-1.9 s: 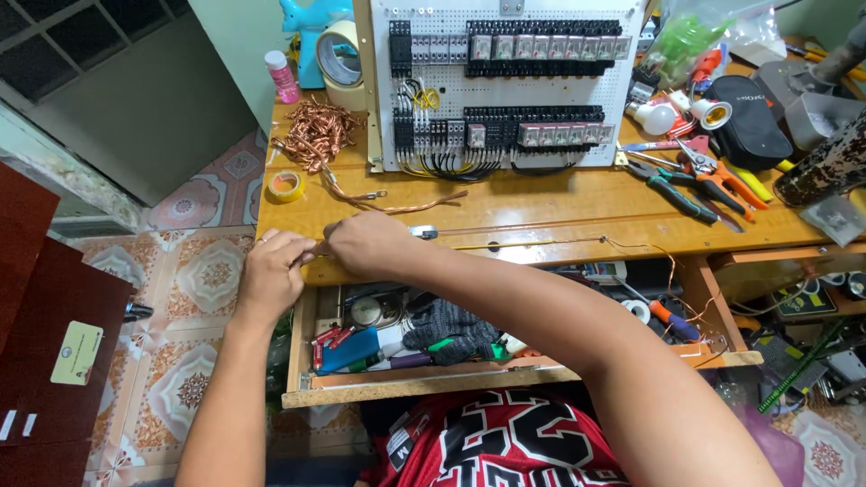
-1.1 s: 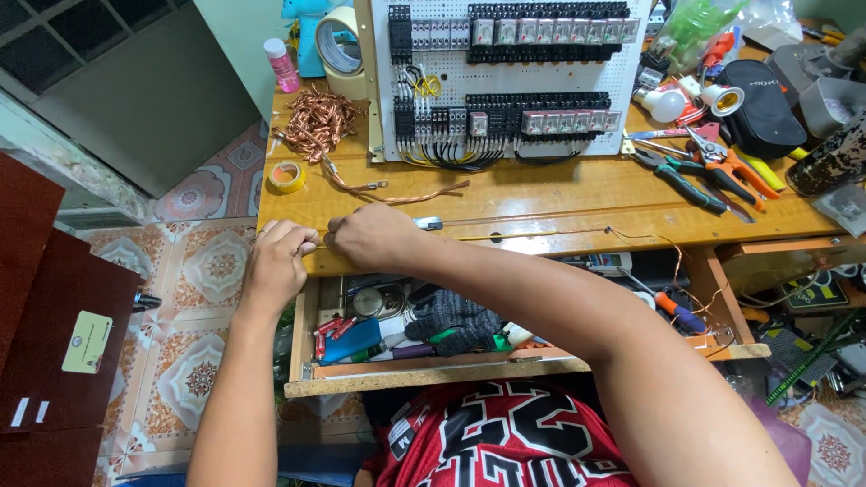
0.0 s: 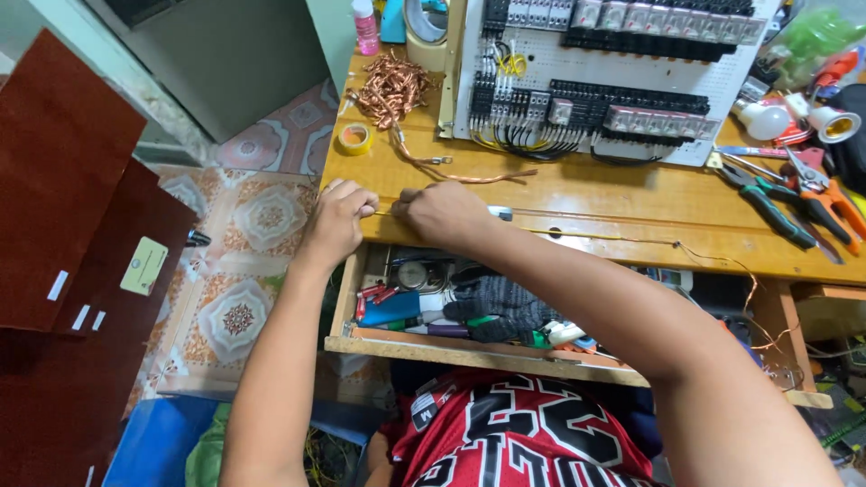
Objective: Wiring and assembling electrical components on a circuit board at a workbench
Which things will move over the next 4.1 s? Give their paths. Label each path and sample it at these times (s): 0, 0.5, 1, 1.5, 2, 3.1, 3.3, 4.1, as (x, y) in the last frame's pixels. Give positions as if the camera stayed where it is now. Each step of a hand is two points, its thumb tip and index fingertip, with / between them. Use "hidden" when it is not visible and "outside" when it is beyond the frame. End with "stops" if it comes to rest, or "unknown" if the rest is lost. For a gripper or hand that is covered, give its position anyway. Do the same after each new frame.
silver utility knife: (497, 212) (498, 220) (503, 225) (502, 230) (515, 228) (517, 226) (512, 222) (506, 218)
right hand: (413, 213)/(413, 219) (418, 214)/(419, 221) (425, 218)/(423, 224) (427, 223)/(425, 229) (438, 223)/(425, 223) (428, 220)/(424, 223) (413, 216)/(418, 217) (408, 217)/(417, 219)

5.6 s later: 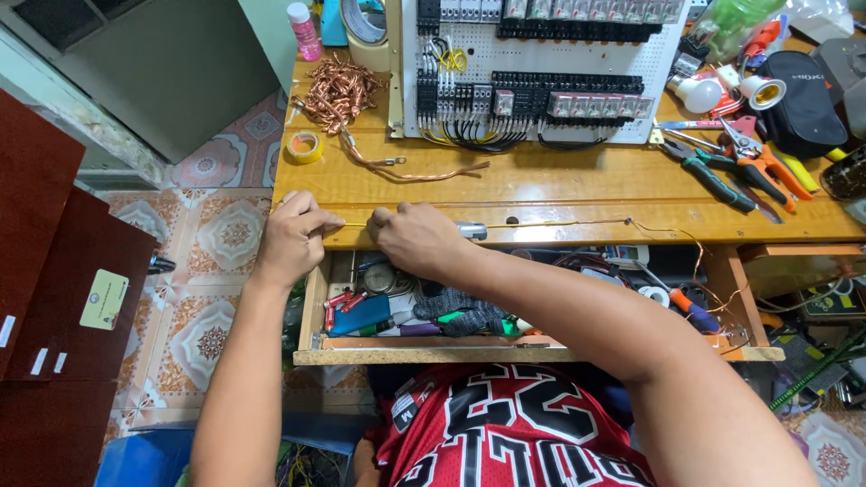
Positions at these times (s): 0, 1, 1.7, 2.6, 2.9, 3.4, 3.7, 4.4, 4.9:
thin yellow wire: (498, 226) (521, 225) (524, 225) (502, 223) (505, 224) (513, 224) (517, 224) (526, 222) (530, 222)
silver utility knife: (468, 230) hidden hidden (481, 223) (484, 225) (493, 228) (494, 229) (501, 226) (510, 222)
right hand: (389, 240)/(390, 241) (401, 222)/(406, 225) (384, 226)/(387, 228) (397, 223)/(398, 232) (399, 226)/(395, 234) (405, 229)/(404, 235) (410, 228)/(401, 232) (423, 231)/(407, 232) (427, 228)/(415, 229)

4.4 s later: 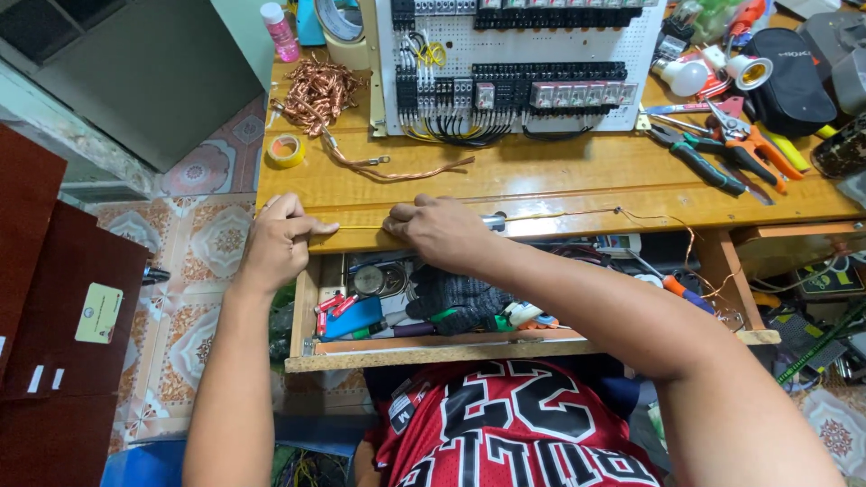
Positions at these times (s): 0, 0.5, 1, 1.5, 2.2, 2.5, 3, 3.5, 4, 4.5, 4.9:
thin yellow wire: (517, 218) (520, 218) (527, 215) (536, 215) (540, 216) (545, 215) (542, 213) (540, 214) (548, 214) (556, 215) (560, 213)
silver utility knife: (491, 223) (500, 219) (508, 216) (518, 217) (523, 213) (523, 207) (522, 206) (521, 213) (521, 208) (520, 202) (517, 197)
left hand: (311, 220)/(331, 232) (311, 218)/(330, 233) (313, 218)/(331, 231) (312, 217)/(331, 229) (377, 242)/(374, 218) (392, 220)/(381, 221) (390, 218)/(386, 222) (390, 215)/(385, 222) (390, 220)/(386, 224) (379, 225)/(391, 233) (378, 224)/(391, 233)
right hand: (412, 231)/(395, 233) (415, 228)/(403, 230) (420, 227)/(410, 229) (429, 226)/(422, 228) (425, 225)/(428, 232) (423, 223)/(428, 224) (425, 225)/(428, 227) (429, 225)/(423, 226) (428, 223)/(429, 222) (420, 229)/(421, 227) (418, 225)/(416, 226)

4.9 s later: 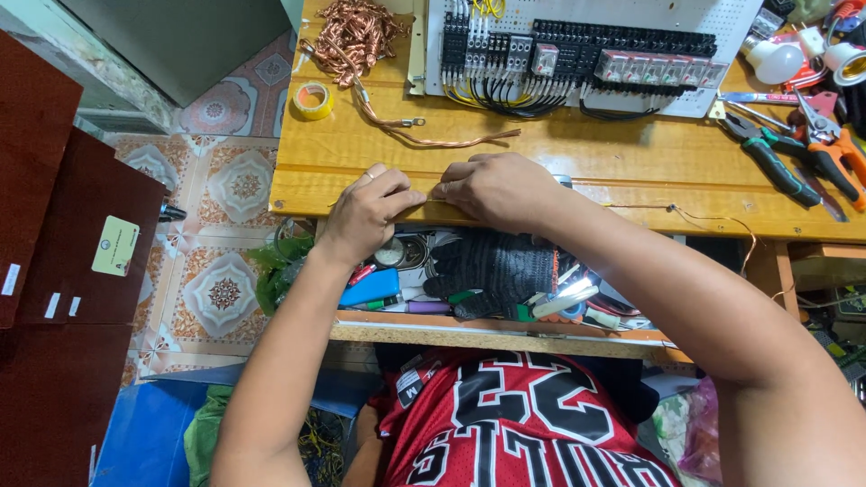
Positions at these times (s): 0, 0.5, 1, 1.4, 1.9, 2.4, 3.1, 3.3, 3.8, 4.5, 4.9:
thin yellow wire: (606, 206) (606, 206) (598, 207) (582, 204) (582, 204) (592, 205) (609, 205) (607, 207) (606, 204) (606, 204) (615, 205)
silver utility knife: (562, 181) (563, 186) (564, 192) (560, 199) (563, 205) (574, 207) (588, 203) (589, 201) (588, 200) (587, 200) (587, 189)
left hand: (404, 194)/(418, 205) (406, 194)/(417, 208) (403, 195)/(415, 208) (401, 194)/(417, 205) (400, 192)/(418, 203) (399, 191)/(419, 202) (408, 192)/(423, 196) (434, 207)/(437, 190) (442, 190)/(441, 192) (441, 194)/(441, 197) (427, 194)/(443, 204)
right hand: (448, 200)/(445, 200) (452, 200)/(453, 200) (450, 202)/(451, 203) (456, 203)/(449, 204) (460, 206)/(451, 204) (471, 205)/(457, 200) (480, 205)/(470, 202) stops

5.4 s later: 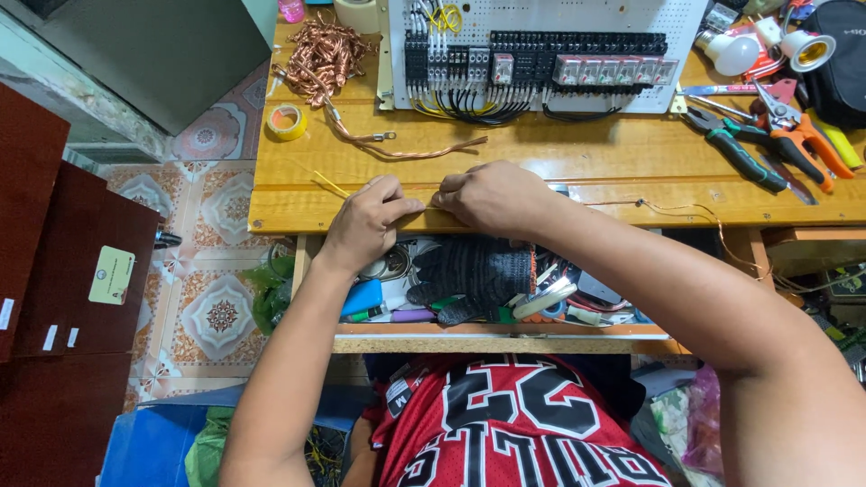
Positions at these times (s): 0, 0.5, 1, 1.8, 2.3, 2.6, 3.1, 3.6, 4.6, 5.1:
thin yellow wire: (587, 204) (588, 205) (577, 206) (580, 204) (581, 207) (585, 206) (466, 208) (446, 208) stops
silver utility knife: (559, 192) (566, 204) (560, 206) (559, 207) (559, 209) (565, 209) (597, 203) (575, 210) (576, 207) (583, 207)
right hand: (452, 205)/(451, 208) (453, 212)/(458, 210) (450, 215)/(455, 215) (450, 215)/(451, 214) (457, 213)/(452, 213) (461, 215)/(455, 213) (484, 210)/(481, 208) (461, 211)/(463, 211) (468, 213)/(464, 209) (477, 213)/(467, 208)

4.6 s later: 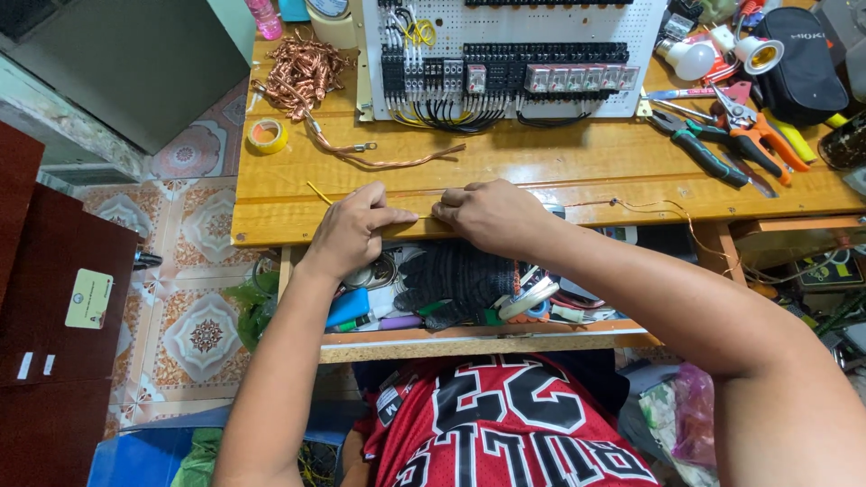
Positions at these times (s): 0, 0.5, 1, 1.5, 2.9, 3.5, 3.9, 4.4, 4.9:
thin yellow wire: (429, 216) (433, 217) (450, 213) (465, 211) (459, 214) (458, 215) (473, 215) stops
silver utility knife: (553, 210) (560, 209) (577, 207) (596, 206) (586, 204) (585, 201) (606, 199) (597, 206) (596, 206)
left hand: (378, 217)/(413, 223) (380, 215)/(412, 222) (382, 215)/(412, 223) (381, 213)/(413, 222) (444, 218)/(444, 223) (443, 218)/(441, 224) (436, 217)/(445, 224) (437, 218)/(455, 223) (434, 219)/(454, 224)
right hand: (450, 220)/(446, 216) (458, 219)/(449, 215) (472, 215)/(463, 211) (488, 221)/(482, 212) (478, 215)/(477, 216) (482, 217)/(474, 215) (498, 213)/(492, 211) (488, 215)/(486, 217) (488, 214)/(484, 217)

